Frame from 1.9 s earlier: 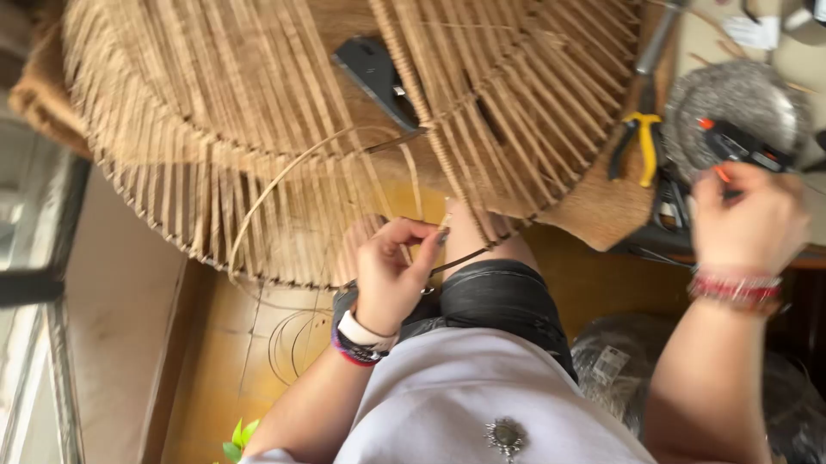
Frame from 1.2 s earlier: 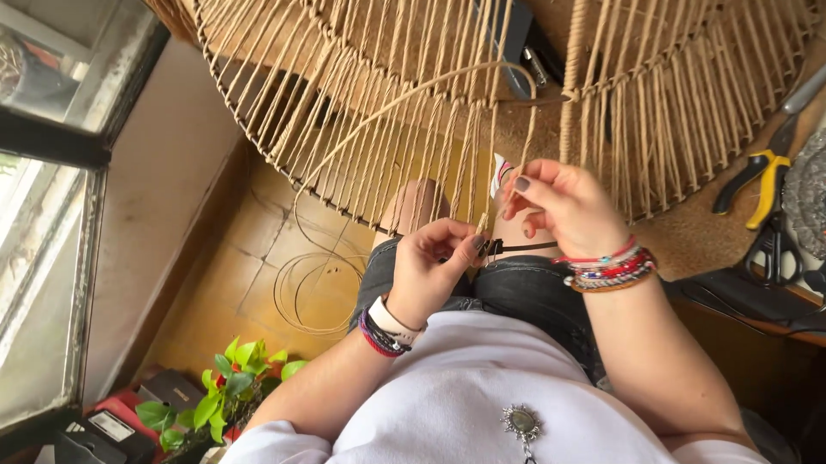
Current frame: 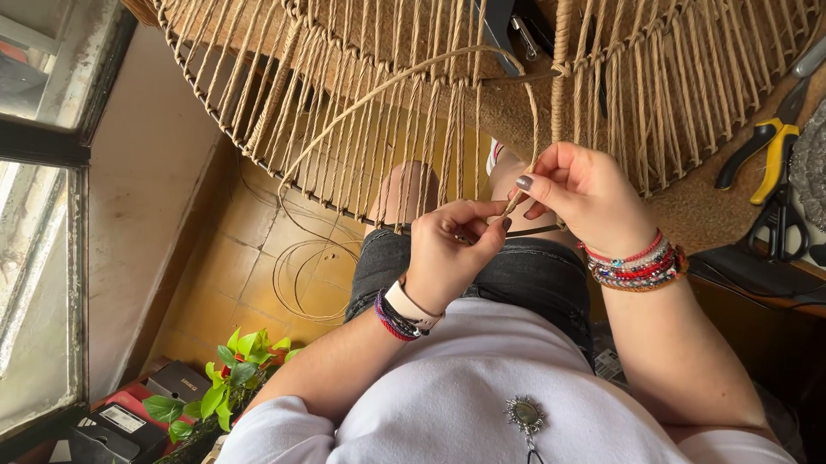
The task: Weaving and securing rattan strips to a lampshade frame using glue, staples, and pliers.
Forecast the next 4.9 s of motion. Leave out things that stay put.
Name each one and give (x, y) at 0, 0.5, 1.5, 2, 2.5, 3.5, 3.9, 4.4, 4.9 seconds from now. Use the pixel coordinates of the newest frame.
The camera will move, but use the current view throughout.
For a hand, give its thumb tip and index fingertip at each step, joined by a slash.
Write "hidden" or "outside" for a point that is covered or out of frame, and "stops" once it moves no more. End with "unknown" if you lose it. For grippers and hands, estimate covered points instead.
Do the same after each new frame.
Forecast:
yellow and black pliers: (776, 133) (776, 133) (776, 133) (776, 133) (776, 133) (742, 190) (588, 232) (577, 226) (585, 223)
long loose rattan strip: (403, 73) (407, 75) (413, 72) (411, 73) (447, 51) (424, 71) (425, 74) (428, 78) (419, 83)
left hand: (502, 225)/(504, 207) (515, 224)/(511, 210) (519, 211)/(514, 214) (520, 210)/(515, 213) (511, 211)/(508, 213) (522, 211)/(517, 215) (519, 211)/(516, 212) (520, 211)/(521, 206) (497, 183)/(496, 202)
right hand: (524, 179)/(531, 183) (522, 179)/(530, 181) (522, 179)/(533, 180) (523, 178)/(532, 179) (653, 206)/(660, 188) (730, 195)/(694, 241) (618, 266)/(597, 219) (607, 251)/(584, 213) (611, 237)/(586, 216)

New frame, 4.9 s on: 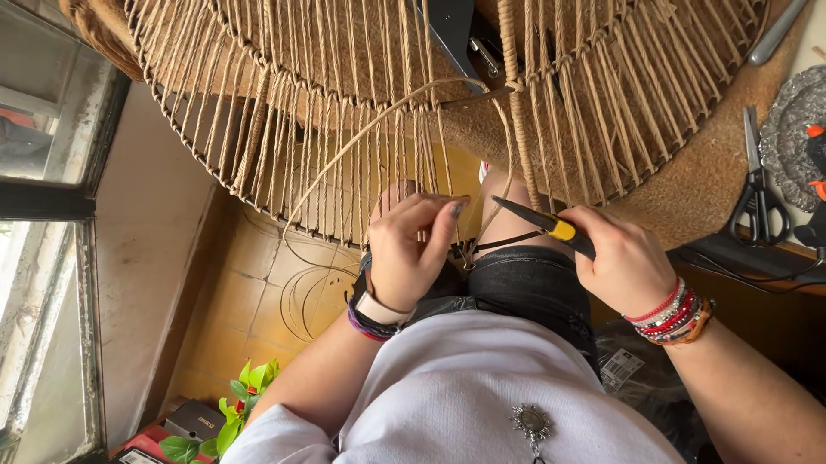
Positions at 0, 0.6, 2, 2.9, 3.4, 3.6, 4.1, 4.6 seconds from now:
yellow and black pliers: (558, 228) (558, 228) (547, 229) (726, 167) (726, 135) stops
dark grey stapler: (454, 36) (454, 36) (454, 36) (454, 36) (454, 36) (454, 36) (453, 54) (541, 270)
woven rattan lampshade frame: (429, 93) (429, 93) (429, 93) (429, 93) (419, 72) (423, 63) (405, 42) (408, 75)
long loose rattan strip: (385, 111) (379, 116) (389, 113) (416, 98) (397, 115) (372, 103) (361, 104) (387, 128)
left hand: (458, 200)/(462, 218) (455, 235)/(463, 234) (493, 229)/(497, 224) (518, 239)/(513, 208) (523, 265)/(512, 232) (546, 274)/(524, 234) (551, 265)/(524, 226) (527, 254)/(503, 234)
right hand: (587, 238)/(560, 221) (591, 248)/(561, 219) (573, 240)/(551, 218) (681, 206)/(735, 186) (579, 259)/(569, 260) (512, 267)/(511, 241) (448, 108)/(487, 58) (535, 286)/(542, 247)

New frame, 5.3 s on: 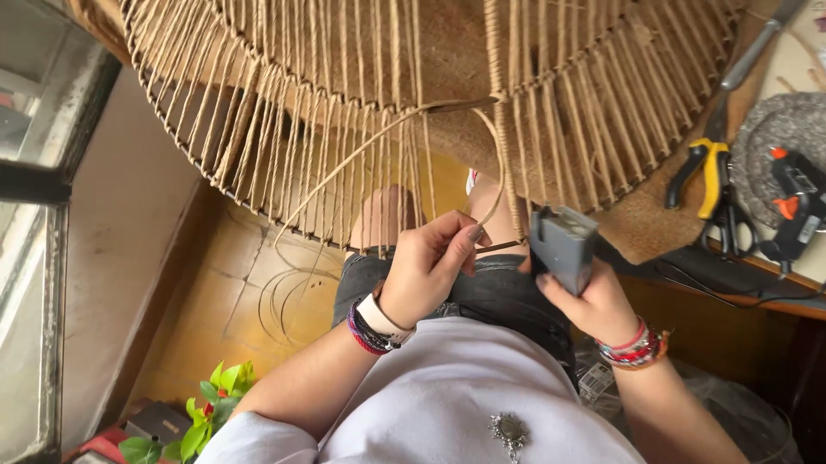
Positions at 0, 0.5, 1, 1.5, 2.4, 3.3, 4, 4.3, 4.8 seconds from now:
yellow and black pliers: (707, 155) (707, 155) (707, 155) (707, 155) (707, 155) (772, 179) (714, 343) (709, 349) (705, 321)
dark grey stapler: (563, 247) (523, 251) (519, 251) (524, 249) (565, 298) (625, 262) (614, 270) (607, 270) (615, 280)
long loose rattan strip: (381, 133) (389, 137) (393, 138) (393, 135) (386, 112) stops
left hand: (477, 227)/(488, 246) (473, 226)/(476, 242) (471, 228)/(475, 244) (482, 226)/(482, 247) (572, 317)/(580, 230) (637, 281)/(642, 240) (630, 304)/(655, 270) (632, 295)/(661, 272) (636, 298)/(647, 259)
right hand: (531, 280)/(535, 250) (512, 268)/(516, 242) (514, 262)/(520, 246) (519, 265)/(529, 236) (537, 301)/(537, 261) (746, 208)/(770, 182) (778, 379)/(749, 320) (767, 359)/(738, 336) (708, 348)/(712, 313)

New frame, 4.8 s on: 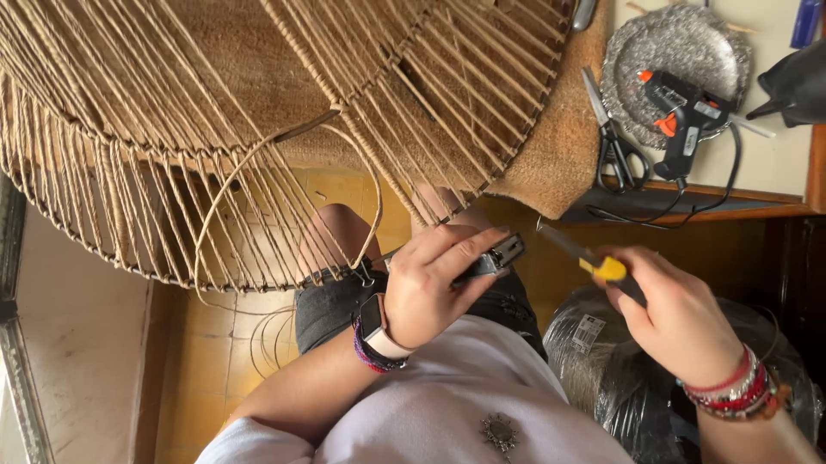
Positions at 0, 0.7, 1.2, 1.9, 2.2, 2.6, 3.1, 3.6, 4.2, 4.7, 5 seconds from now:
yellow and black pliers: (601, 267) (633, 149) (645, 64) (601, 30) stops
dark grey stapler: (488, 258) (564, 178) (585, 116) (559, 140) stops
black tweezers: (413, 91) (413, 91) (413, 91) (413, 91) (413, 91) (398, 197) (467, 277) (473, 227) (440, 234) (436, 232) (425, 231)
woven rattan lampshade frame: (271, 119) (271, 119) (271, 119) (269, 105) (236, 98) (235, 101) (243, 129) stops
long loose rattan strip: (252, 152) (252, 152) (252, 152) (252, 152) (252, 152) (252, 152) (252, 152) (248, 167) (263, 161) stops
left hand: (499, 273)/(500, 232) (571, 135)/(576, 105) (588, 142)/(606, 124) (418, 277)/(409, 224) (413, 309)/(402, 218) (415, 301)/(407, 222) (422, 287)/(435, 274) (365, 231)/(332, 190) (353, 225)/(361, 209) (351, 230)/(360, 206) (359, 223)/(356, 216)
right hand: (613, 291)/(606, 257) (641, 183)/(638, 128) (632, 98)/(663, 46) (476, 252)/(450, 244) (402, 162)/(385, 120) (426, 222)/(411, 202) (498, 287)/(482, 301) (464, 244)/(465, 227) (425, 235)/(419, 225) (422, 237)/(415, 222) (422, 244)/(403, 228)

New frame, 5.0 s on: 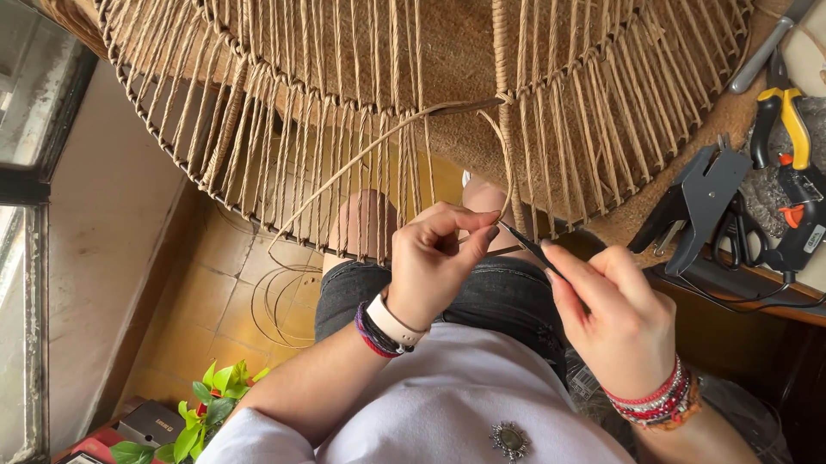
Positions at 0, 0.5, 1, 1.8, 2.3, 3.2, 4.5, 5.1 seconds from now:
black tweezers: (537, 253) (552, 255) (551, 254) (524, 234) (520, 236) (529, 243) (555, 258) (536, 262)
right hand: (558, 272)/(547, 250) (560, 269)/(547, 243) (556, 266)/(544, 242) (561, 253)/(540, 242) (555, 257)/(536, 240) (541, 258)/(530, 239) (577, 280)/(570, 259) (551, 281)/(544, 258)

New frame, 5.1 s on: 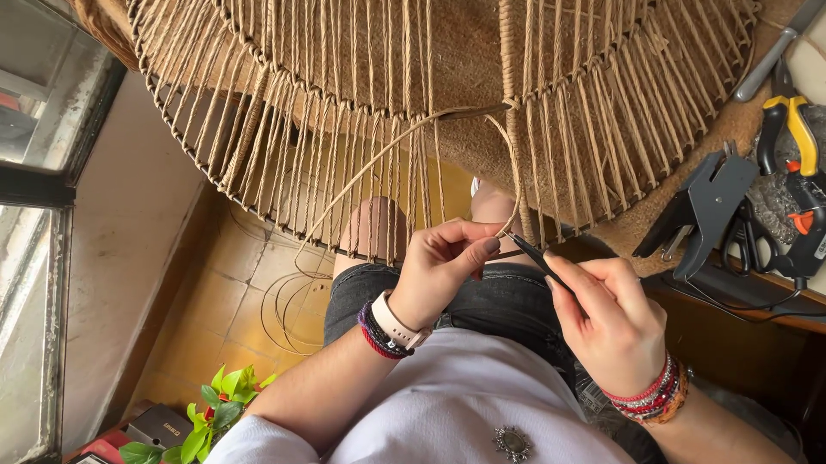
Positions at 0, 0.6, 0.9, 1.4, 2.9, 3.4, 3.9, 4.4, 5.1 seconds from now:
black tweezers: (542, 262) (532, 251) (545, 264) (528, 242) (521, 243) (520, 245) (534, 253) stops
left hand: (495, 243)/(503, 232) (496, 243)/(499, 235) (499, 240)/(503, 235) (496, 239)/(501, 233) (490, 240)/(493, 238) (486, 238)/(489, 234) (485, 235)/(492, 230) (482, 232)/(488, 229) (485, 238)/(489, 233)
right hand: (557, 281)/(550, 258) (561, 279)/(551, 259) (560, 277)/(549, 257) (564, 265)/(546, 256) (549, 261)/(539, 253) (543, 266)/(532, 248) (541, 262)/(531, 243) (536, 262)/(530, 243) (544, 263)/(533, 247)

